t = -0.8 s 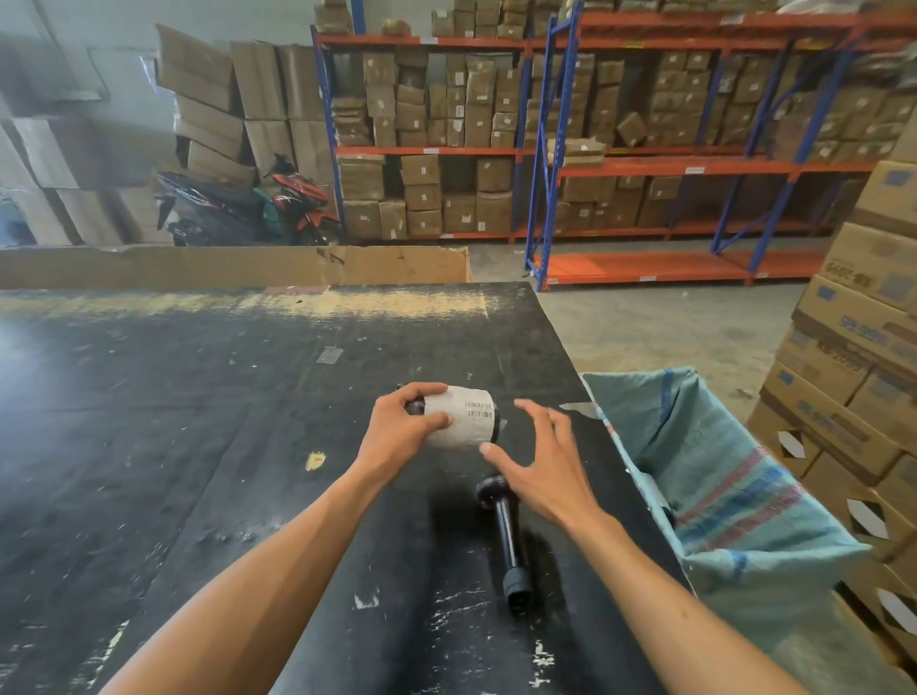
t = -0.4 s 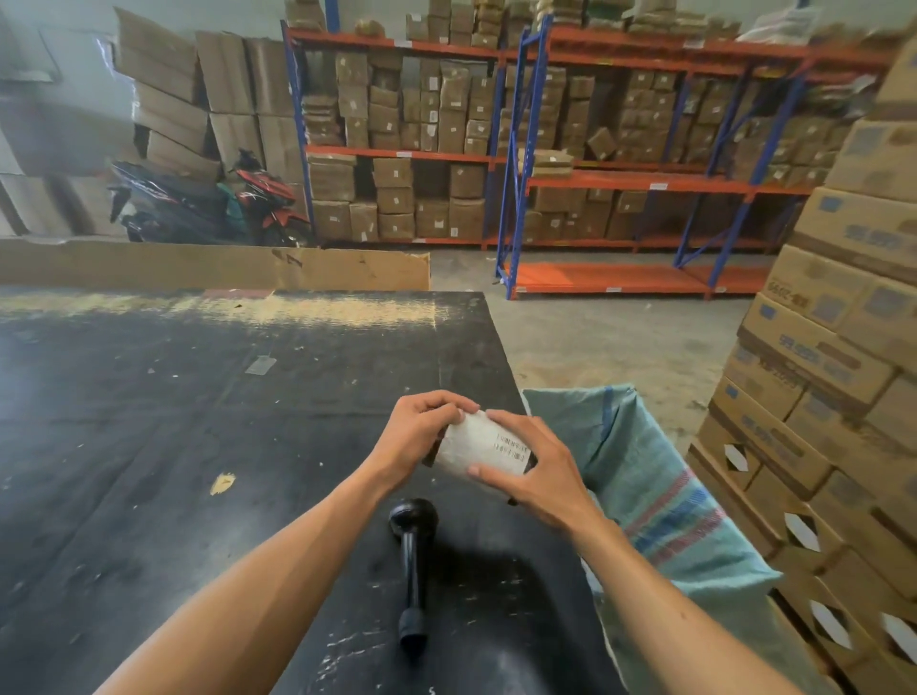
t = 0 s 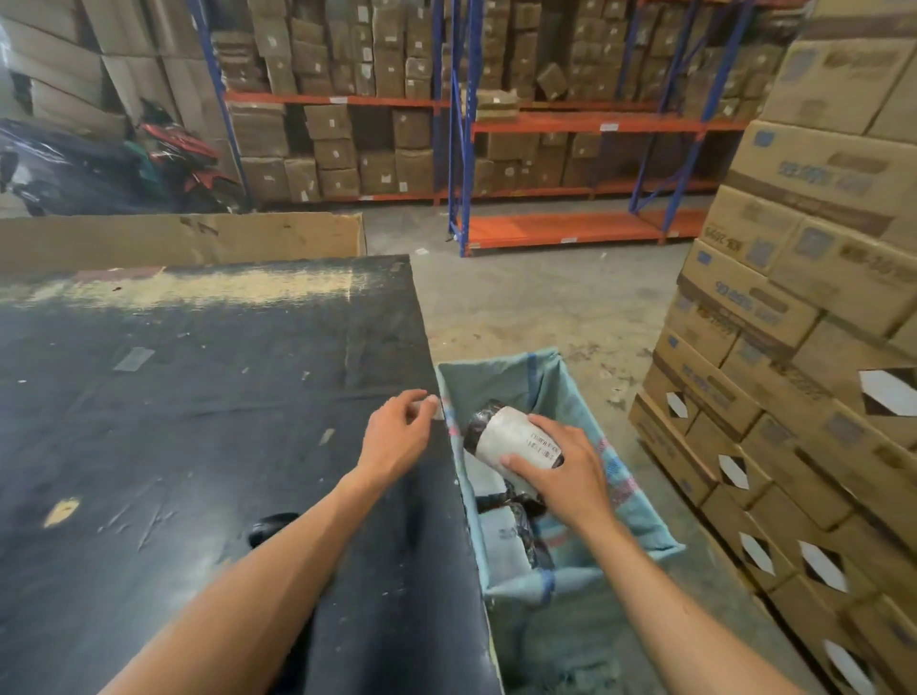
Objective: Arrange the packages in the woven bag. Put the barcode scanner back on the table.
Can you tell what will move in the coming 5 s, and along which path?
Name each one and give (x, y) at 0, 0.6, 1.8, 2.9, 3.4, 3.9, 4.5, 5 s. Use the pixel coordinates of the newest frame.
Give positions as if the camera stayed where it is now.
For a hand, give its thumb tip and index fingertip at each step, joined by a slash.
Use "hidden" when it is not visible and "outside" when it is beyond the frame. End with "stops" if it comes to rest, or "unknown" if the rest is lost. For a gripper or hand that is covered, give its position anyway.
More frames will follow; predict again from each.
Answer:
small black cylindrical package with white label: (513, 441) (532, 488) (543, 536) hidden (543, 534) (543, 534) (543, 534) hidden
left hand: (432, 397)/(429, 393) (472, 441)/(457, 418) (464, 446)/(456, 416) (464, 444)/(455, 413) (463, 444)/(455, 411) (461, 446)/(454, 413) (457, 444)/(439, 434) (262, 478)/(237, 477)
right hand: (504, 461)/(523, 417) (530, 472)/(554, 455) (541, 526)/(565, 511) (530, 506)/(537, 486) (496, 485)/(499, 460) (481, 492)/(483, 470) (511, 486)/(521, 481) (382, 471)/(411, 460)

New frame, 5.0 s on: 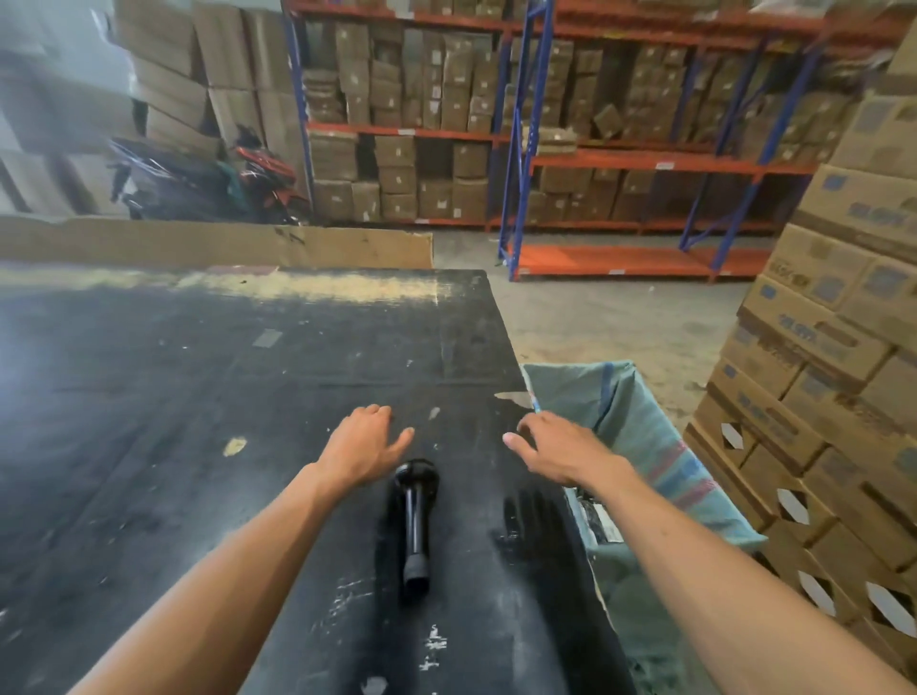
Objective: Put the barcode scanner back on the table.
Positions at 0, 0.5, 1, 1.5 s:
black handheld barcode scanner: (415, 520) (418, 520) (422, 509) (497, 436)
left hand: (409, 428)/(384, 427) (356, 511)/(335, 481) stops
right hand: (506, 432)/(521, 430) (396, 483)/(436, 456) (408, 466)/(439, 449) (489, 403)/(512, 402)

